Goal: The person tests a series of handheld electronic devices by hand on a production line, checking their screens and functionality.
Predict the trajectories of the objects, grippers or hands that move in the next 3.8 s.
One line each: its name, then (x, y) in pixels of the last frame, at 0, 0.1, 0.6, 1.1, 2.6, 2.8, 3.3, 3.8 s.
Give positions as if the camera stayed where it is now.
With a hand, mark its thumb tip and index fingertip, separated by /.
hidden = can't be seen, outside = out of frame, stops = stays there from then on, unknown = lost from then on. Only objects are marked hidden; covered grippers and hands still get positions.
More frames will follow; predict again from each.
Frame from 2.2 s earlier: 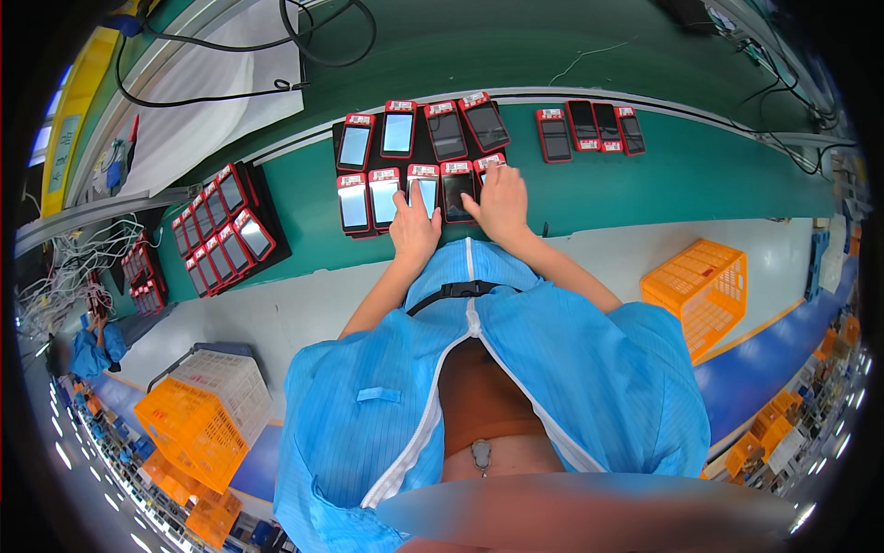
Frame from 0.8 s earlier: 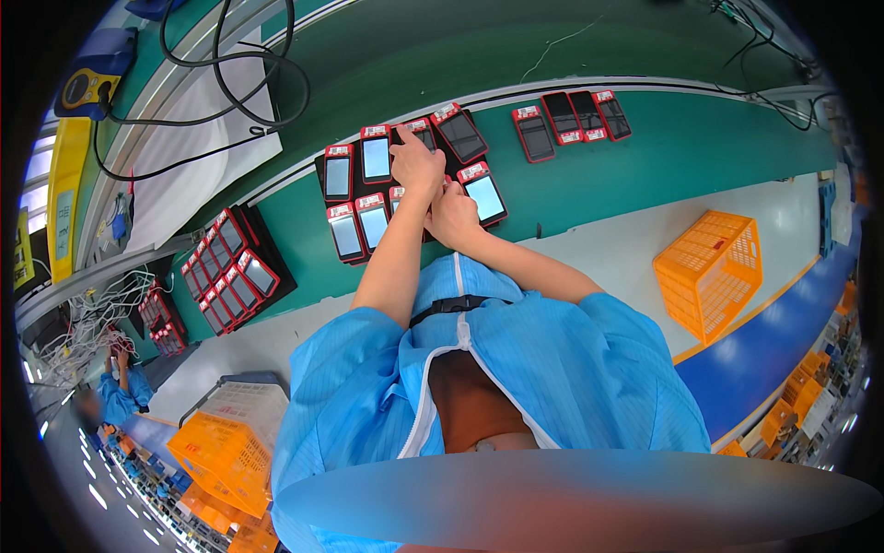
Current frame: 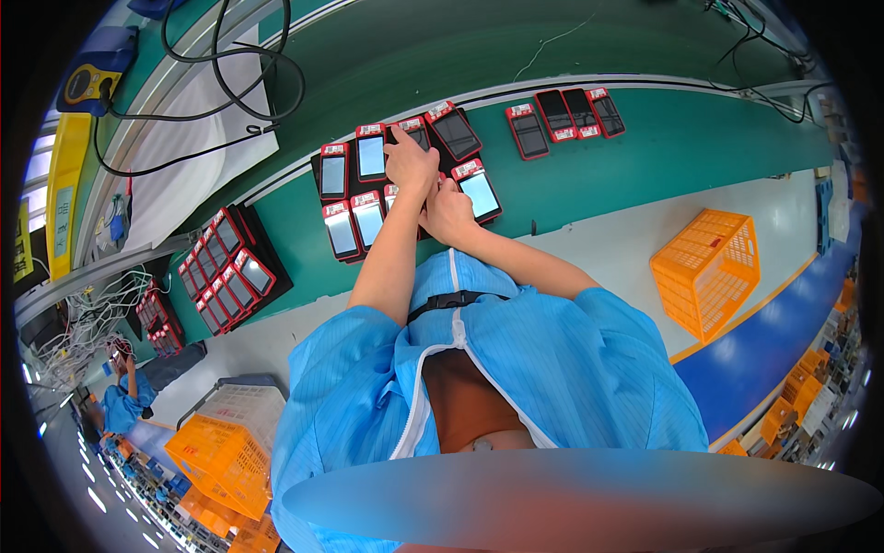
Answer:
red handheld device: (453, 131) (453, 131) (453, 131) (453, 131) (457, 122) (492, 117) (509, 139) (517, 125)
right hand: (428, 213)/(438, 172) (428, 213)/(438, 172) (429, 212)/(439, 172) (427, 213)/(438, 171) (450, 140)/(472, 120) (480, 133)/(508, 120) (497, 152)/(524, 141) (503, 138)/(529, 127)

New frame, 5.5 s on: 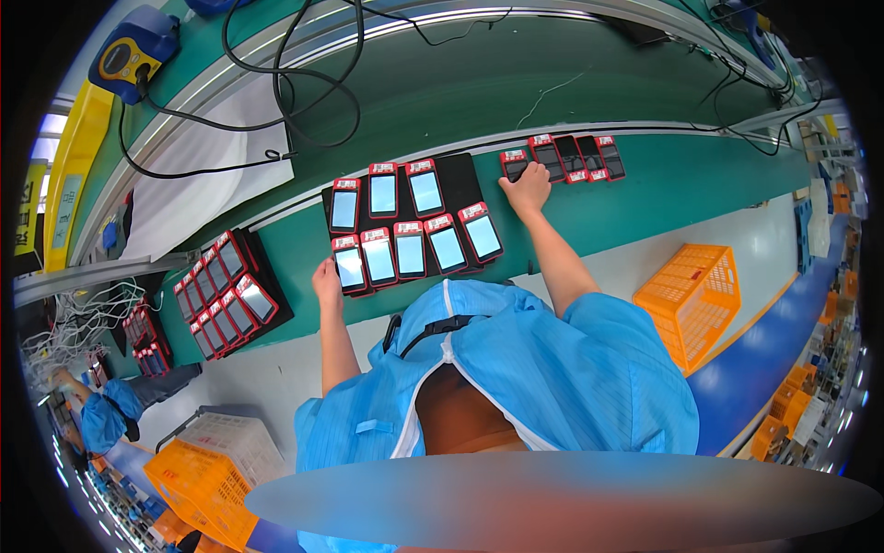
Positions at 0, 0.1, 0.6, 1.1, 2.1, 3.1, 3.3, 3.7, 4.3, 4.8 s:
black foam tray with red devices: (407, 221) (407, 221) (407, 221) (407, 221) (389, 232) (236, 294) (222, 297) stops
red handheld device: hidden hidden hidden hidden hidden (364, 209) (364, 209) (345, 214) (339, 214) (347, 208)
left hand: (327, 258)/(335, 255) (327, 258)/(335, 255) (327, 258)/(334, 255) (327, 257)/(335, 254) (314, 268)/(322, 265) (196, 333)/(200, 331) (189, 329)/(186, 325) (354, 233)/(322, 209) (357, 237)/(322, 207) (359, 218)/(326, 202)
right hand: (504, 179)/(528, 170) (504, 180)/(527, 170) (503, 180)/(527, 169) (510, 177)/(533, 166) (451, 177)/(445, 174) (253, 259)/(260, 254) (319, 243)/(322, 234) (452, 212)/(481, 172) (459, 206)/(475, 172) (456, 194)/(475, 173)

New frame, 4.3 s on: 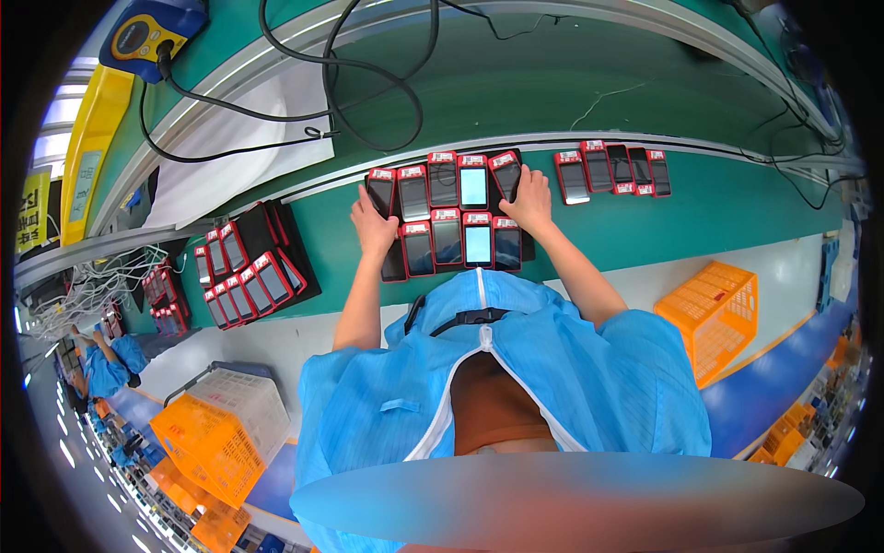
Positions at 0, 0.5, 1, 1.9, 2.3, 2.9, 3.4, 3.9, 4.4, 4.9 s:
red handheld device: (380, 192) (388, 187) (385, 187) (382, 186) (382, 186) (385, 187) (380, 189) (284, 203) (255, 221) (247, 231)
red handheld device: (506, 176) (509, 173) (508, 173) (508, 171) (509, 171) (510, 173) (504, 170) (483, 188) (343, 213) (262, 221)
left hand: (397, 218)/(363, 184) (401, 199)/(367, 179) (398, 198)/(365, 180) (397, 196)/(365, 182) (397, 197)/(365, 182) (399, 196)/(367, 183) (396, 198)/(361, 182) (303, 204)/(267, 207) (270, 222)/(244, 221) (258, 228)/(237, 229)
right hand: (505, 200)/(526, 168) (503, 188)/(526, 169) (499, 187)/(523, 168) (497, 184)/(521, 171) (497, 184)/(521, 171) (499, 186)/(523, 170) (495, 184)/(520, 166) (477, 186)/(497, 175) (334, 217)/(360, 186) (261, 229)/(277, 202)

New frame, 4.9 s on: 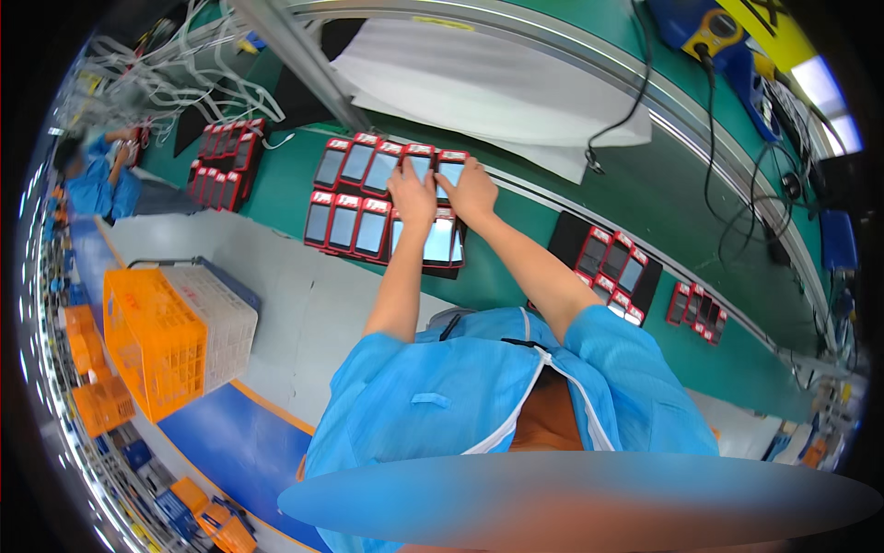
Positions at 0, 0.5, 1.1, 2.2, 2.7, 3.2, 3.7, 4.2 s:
red handheld device: (594, 252) (594, 252) (581, 239) (570, 228) stops
red handheld device: (616, 257) (616, 257) (604, 247) (595, 238) stops
left hand: (428, 173)/(403, 157) (575, 260)/(565, 225) (570, 258)/(567, 218) (571, 245)/(559, 215) stops
right hand: (438, 177)/(469, 167) (615, 273)/(631, 265) (580, 265)/(605, 226) (577, 246)/(608, 225) stops

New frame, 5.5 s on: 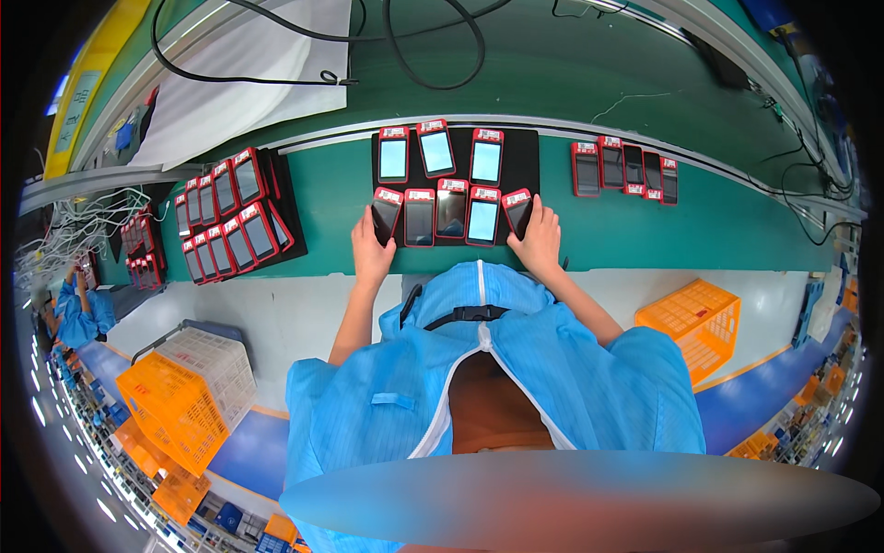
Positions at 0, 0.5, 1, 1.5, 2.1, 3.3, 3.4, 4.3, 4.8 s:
red handheld device: (519, 213) (530, 175) (524, 152) (523, 151) (523, 153) (525, 160) (525, 160) (525, 161) (511, 148)
right hand: (513, 236)/(540, 196) (516, 187)/(543, 172) (508, 164)/(535, 155) (507, 163)/(535, 156) (507, 164)/(535, 156) (468, 192)/(484, 161) (448, 227)/(453, 182) (513, 191)/(544, 155) (495, 168)/(528, 142)

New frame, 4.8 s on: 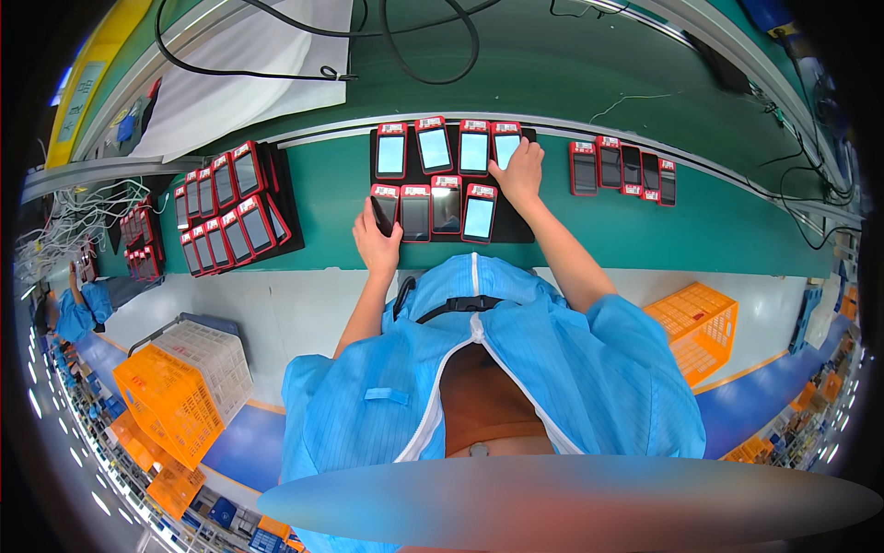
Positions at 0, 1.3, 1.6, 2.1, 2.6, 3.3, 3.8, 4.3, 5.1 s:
red handheld device: (416, 213) (416, 211) (414, 210) (415, 210) (415, 210) (415, 210) (417, 212) (444, 203) (468, 199)
red handheld device: (446, 205) (446, 205) (446, 205) (446, 205) (446, 205) (443, 202) (472, 208) (497, 207) (511, 204)
red handheld device: (479, 213) (507, 215) (534, 192) (532, 129) (523, 144) stops
left hand: (397, 225)/(367, 198) (432, 240)/(415, 202) (430, 240)/(415, 201) (430, 240)/(416, 201) (430, 240)/(416, 202) (431, 237)/(414, 198) (430, 238)/(411, 200) (452, 227)/(435, 188) (477, 220)/(464, 177)
right hand: (492, 165)/(525, 140) (498, 235)/(511, 192) (526, 208)/(555, 180) (519, 144)/(549, 124) (500, 126)/(518, 101) (438, 224)/(441, 178) (472, 246)/(461, 209) (482, 219)/(516, 188) (498, 215)/(526, 202)

